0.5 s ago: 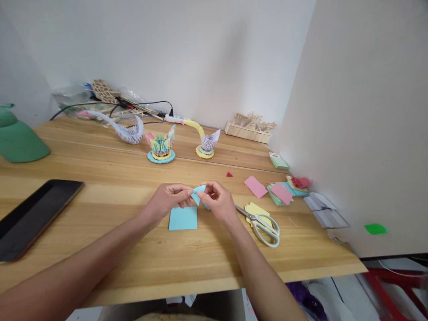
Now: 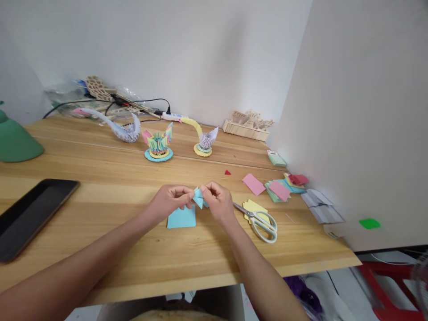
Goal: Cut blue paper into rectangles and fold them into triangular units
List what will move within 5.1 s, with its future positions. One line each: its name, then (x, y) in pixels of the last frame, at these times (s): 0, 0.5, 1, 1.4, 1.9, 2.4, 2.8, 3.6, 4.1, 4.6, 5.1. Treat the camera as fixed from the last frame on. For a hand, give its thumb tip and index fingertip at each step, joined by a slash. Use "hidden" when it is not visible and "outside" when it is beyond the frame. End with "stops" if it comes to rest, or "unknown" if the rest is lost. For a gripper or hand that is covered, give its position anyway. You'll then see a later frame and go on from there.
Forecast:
folded light blue paper triangle: (198, 198) (192, 183) (197, 190) (197, 191) (198, 191) (198, 191) (197, 191) (192, 185) stops
left hand: (197, 195)/(195, 201) (190, 184)/(189, 194) (195, 193)/(196, 193) (194, 191)/(196, 196) (192, 193)/(197, 193) (194, 190)/(197, 197) (194, 191)/(194, 200) (191, 188)/(192, 197) (192, 190)/(192, 200) (193, 192)/(193, 203) (193, 192)/(194, 204)
right hand: (201, 187)/(205, 197) (197, 190)/(199, 190) (200, 188)/(200, 179) (201, 187)/(202, 178) (201, 187)/(201, 178) (201, 187)/(199, 184) (200, 188)/(201, 194) (206, 184)/(201, 184) (199, 190)/(198, 194) (199, 189)/(203, 194) (199, 189)/(203, 190)

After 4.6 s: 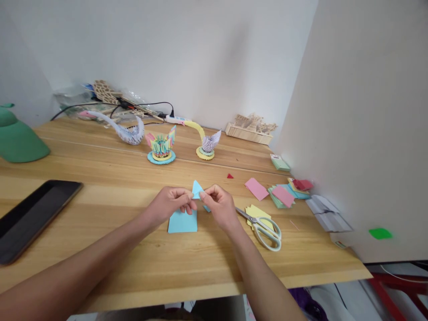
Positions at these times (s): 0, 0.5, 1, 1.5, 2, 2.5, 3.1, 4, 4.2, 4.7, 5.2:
folded light blue paper triangle: (197, 189) (197, 190) (197, 192) (205, 200) (203, 202) (199, 188) (198, 197) (195, 203) (194, 204) (198, 198) (193, 186)
left hand: (195, 196)/(195, 208) (195, 197)/(196, 208) (195, 200)/(194, 210) (200, 211)/(199, 212) (201, 207)/(197, 212) (196, 195)/(192, 203) (191, 186)/(193, 196) (197, 197)/(192, 206) (198, 197)/(192, 206) (198, 197)/(197, 200) (193, 192)/(189, 199)
right hand: (201, 193)/(205, 199) (201, 193)/(205, 194) (202, 192)/(198, 185) (206, 188)/(208, 200) (203, 190)/(207, 202) (197, 195)/(202, 204) (206, 195)/(203, 195) (202, 191)/(201, 199) (201, 192)/(200, 199) (206, 190)/(206, 197) (198, 196)/(196, 198)

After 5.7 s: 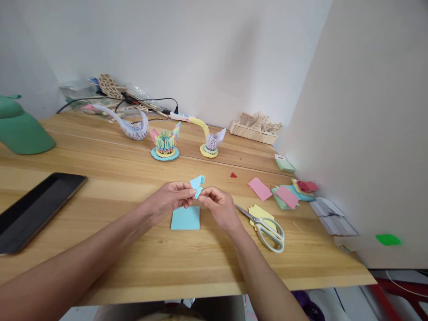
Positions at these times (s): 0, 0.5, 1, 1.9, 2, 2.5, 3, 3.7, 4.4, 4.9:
folded light blue paper triangle: (197, 185) (198, 185) (195, 187) (196, 198) (197, 199) (197, 196) (198, 197) (197, 197) (199, 194) (200, 195)
left hand: (198, 192)/(194, 197) (199, 193)/(195, 195) (199, 197)/(197, 194) (199, 191)/(194, 203) (199, 192)/(194, 202) (199, 191)/(192, 201) (201, 192)/(193, 203) (198, 189)/(192, 203) (200, 198)/(202, 188) (199, 197)/(204, 190)
right hand: (199, 197)/(200, 200) (199, 197)/(200, 200) (200, 194)/(202, 200) (205, 195)/(201, 191) (205, 195)/(201, 192) (204, 193)/(201, 184) stops

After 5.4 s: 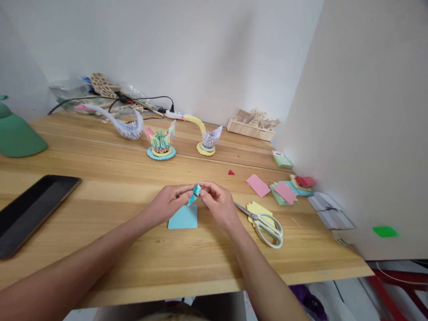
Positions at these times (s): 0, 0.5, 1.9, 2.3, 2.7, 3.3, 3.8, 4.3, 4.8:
folded light blue paper triangle: (195, 194) (194, 195) (194, 192) (196, 193) (195, 193) (192, 203) (191, 199) (194, 194) (193, 192)
left hand: (194, 193)/(199, 194) (194, 193)/(195, 204) (191, 192)/(199, 192) (191, 196)/(199, 190) (191, 193)/(198, 193) (195, 199)/(193, 210) (194, 201)/(199, 191) (194, 196)/(200, 185) (192, 196)/(202, 185)
right hand: (200, 191)/(195, 185) (201, 191)/(195, 186) (196, 192)/(194, 197) (199, 193)/(197, 197) (199, 190)/(196, 198) (196, 200)/(194, 202) (195, 199)/(194, 202) (198, 194)/(197, 196) (198, 192)/(197, 189)

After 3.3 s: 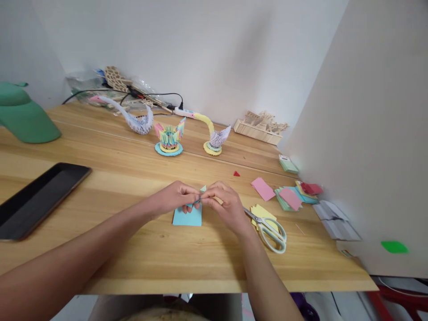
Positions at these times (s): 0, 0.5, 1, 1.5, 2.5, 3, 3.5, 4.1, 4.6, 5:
folded light blue paper triangle: (199, 201) (198, 197) (201, 192) (200, 190) (200, 194) (202, 193) (202, 193) (199, 183) stops
left hand: (202, 197)/(199, 208) (201, 199)/(206, 190) (201, 194)/(207, 183) (199, 194)/(209, 184) (202, 189)/(203, 191) (205, 190)/(204, 191) (203, 190)/(203, 191) (197, 182)/(196, 184) (201, 188)/(196, 194) (202, 189)/(197, 197)
right hand: (204, 198)/(201, 200) (202, 197)/(201, 200) (205, 193)/(204, 195) (205, 191)/(204, 187) (208, 190)/(207, 190) (206, 193)/(206, 187) (209, 188)/(205, 187) (200, 194)/(198, 193) (212, 185)/(206, 192) (206, 190)/(205, 192)

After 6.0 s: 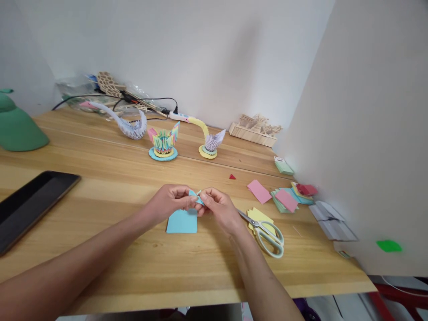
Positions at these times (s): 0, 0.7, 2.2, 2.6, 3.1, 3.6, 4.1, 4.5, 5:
folded light blue paper triangle: (196, 197) (195, 196) (201, 194) (202, 195) (202, 197) (199, 186) stops
right hand: (201, 194)/(199, 199) (198, 197)/(199, 196) (207, 190)/(209, 190) (204, 195)/(202, 189) (204, 195)/(198, 188) (207, 196)/(204, 189) (200, 197)/(193, 199) (200, 197)/(197, 197) (214, 188)/(216, 182)

